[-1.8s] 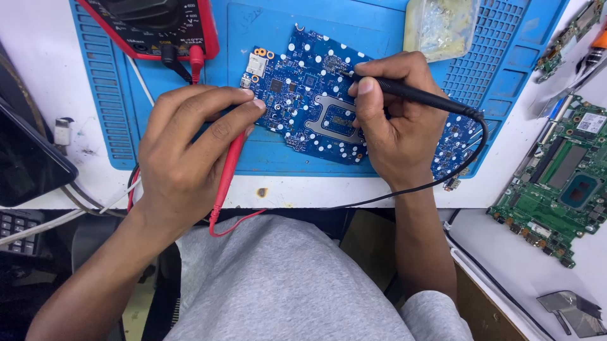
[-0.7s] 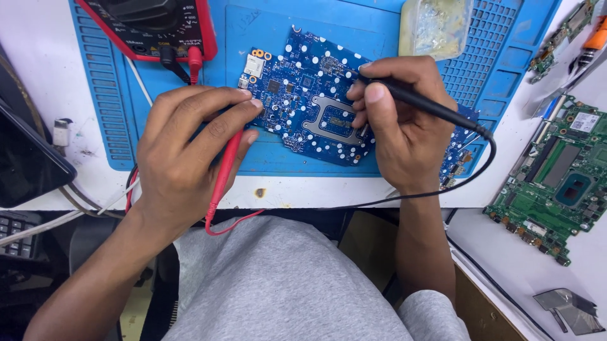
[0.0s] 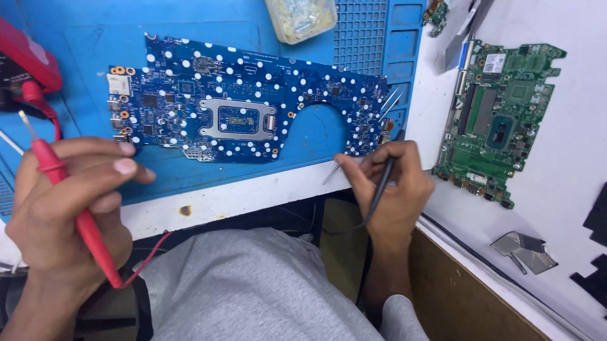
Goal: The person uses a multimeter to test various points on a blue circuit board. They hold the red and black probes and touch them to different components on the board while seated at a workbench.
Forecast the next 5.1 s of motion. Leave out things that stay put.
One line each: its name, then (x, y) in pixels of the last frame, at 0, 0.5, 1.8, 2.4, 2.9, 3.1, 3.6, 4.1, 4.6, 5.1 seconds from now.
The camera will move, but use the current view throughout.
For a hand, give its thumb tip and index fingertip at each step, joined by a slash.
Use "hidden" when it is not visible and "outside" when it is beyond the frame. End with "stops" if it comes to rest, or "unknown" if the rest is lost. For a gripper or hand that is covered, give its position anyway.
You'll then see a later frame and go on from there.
red multimeter probe: (76, 208) (243, 109) (121, 190) (162, 209) outside outside (42, 250) (205, 154) (196, 131) (182, 113)
black multimeter probe: (385, 178) (376, 194) (447, 174) (481, 236) (312, 239) (267, 201) (335, 193) (403, 169) (388, 166) (377, 172)
blue circuit board: (261, 102) (261, 110) (250, 55) (286, 87) (166, 117) (189, 80) (240, 115) (238, 127) (226, 113) (219, 96)
metal tweezers: (366, 134) (370, 141) (418, 124) (414, 99) stops
left hand: (108, 195)/(127, 171) (272, 190)/(270, 81) (254, 201)/(140, 80) (287, 181)/(183, 171) (210, 233)/outside (224, 233)/outside (240, 254)/(97, 207) (257, 208)/(224, 135) (247, 192)/(214, 115) (235, 174)/(201, 99)
right hand: (337, 158)/(373, 158) (347, 167)/(372, 174) (435, 145)/(450, 151) (503, 248)/(472, 203) (286, 227)/(265, 216) (239, 195)/(235, 191) (345, 212)/(303, 186) (378, 155)/(387, 151) (360, 147)/(371, 136) (351, 154)/(356, 145)

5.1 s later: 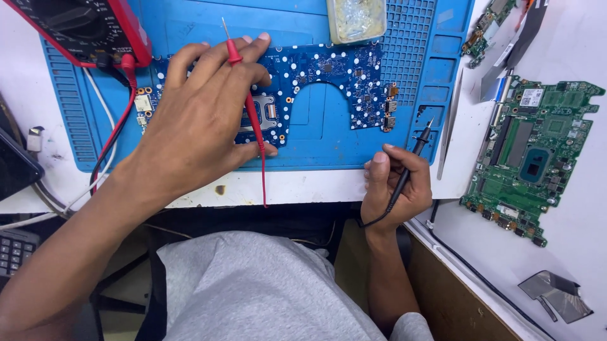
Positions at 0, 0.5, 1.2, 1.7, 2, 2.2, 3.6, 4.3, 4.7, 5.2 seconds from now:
red multimeter probe: (245, 92) (193, 175) (127, 172) (132, 171) (168, 178) (206, 190) (269, 190) stops
black multimeter probe: (405, 175) (381, 179) (250, 20) (261, 30) (321, 151) (328, 150) (351, 169) stops
small yellowish plastic tub: (357, 15) (345, 6) stops
left hand: (275, 155)/(263, 81) (241, 176)/(220, 164) (173, 161)/(173, 137) (178, 161)/(180, 136) (214, 171)/(214, 150) (238, 176)/(250, 158) (289, 170)/(296, 151) stops
right hand: (382, 155)/(388, 149) (400, 193)/(379, 147) outside outside (300, 152)/(301, 146) (301, 151)/(303, 144) (326, 159)/(325, 151) (326, 160)/(324, 154) (325, 163)/(323, 157) (325, 160)/(324, 152)

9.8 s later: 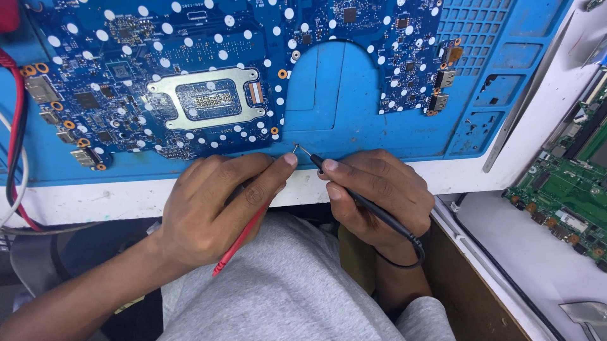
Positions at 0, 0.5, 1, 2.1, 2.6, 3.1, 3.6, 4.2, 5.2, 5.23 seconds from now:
red multimeter probe: (254, 219) (253, 219) (254, 218) (254, 219) (254, 219) (252, 220) (253, 221) (252, 221) (216, 266) (212, 265)
left hand: (283, 180)/(290, 159) (281, 179)/(289, 158) (282, 177)/(290, 158) (280, 175)/(288, 157) (279, 176)/(288, 157) (273, 176)/(288, 158) (275, 177)/(288, 159) (276, 179)/(288, 160) (238, 225)/(252, 203) (235, 225)/(248, 202)

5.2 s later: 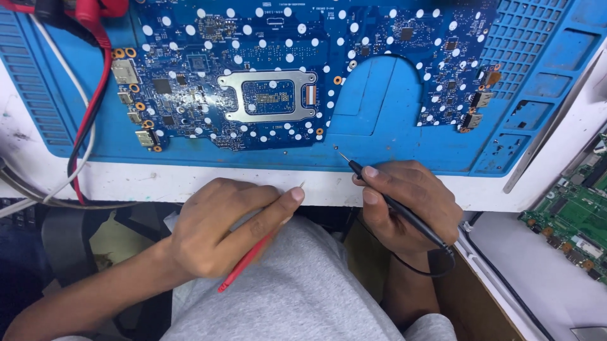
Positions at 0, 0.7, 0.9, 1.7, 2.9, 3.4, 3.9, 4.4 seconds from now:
red multimeter probe: (257, 247) (228, 216) (228, 214) (230, 213) (230, 213) (229, 213) (231, 218) (224, 221)
black multimeter probe: (397, 206) (343, 207) (341, 207) (340, 204) (341, 207) (339, 208) (344, 208) (345, 193)
left hand: (278, 214)/(296, 192) (264, 177)/(270, 162) (265, 178)/(271, 161) (267, 177)/(274, 160) (266, 175)/(274, 160) (265, 176)/(273, 160) (265, 178)/(271, 161) (263, 180)/(264, 161)
right hand: (367, 190)/(368, 173) (314, 189)/(316, 173) (313, 187)/(314, 173) (312, 188)/(312, 173) (311, 188)/(312, 172) (310, 190)/(310, 173) (313, 196)/(313, 171) (308, 178)/(314, 163)

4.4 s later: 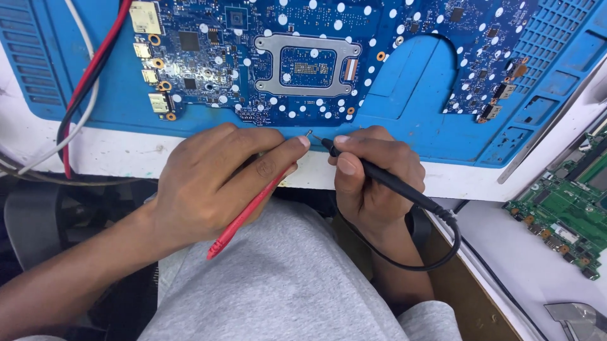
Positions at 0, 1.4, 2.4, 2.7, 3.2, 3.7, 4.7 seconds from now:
black multimeter probe: (384, 177) (382, 176) (392, 184) (382, 193) (375, 189) stops
right hand: (348, 159)/(348, 145) (345, 161)/(346, 142) (354, 166)/(353, 148) (341, 165)/(356, 150) (334, 161)/(342, 150) stops

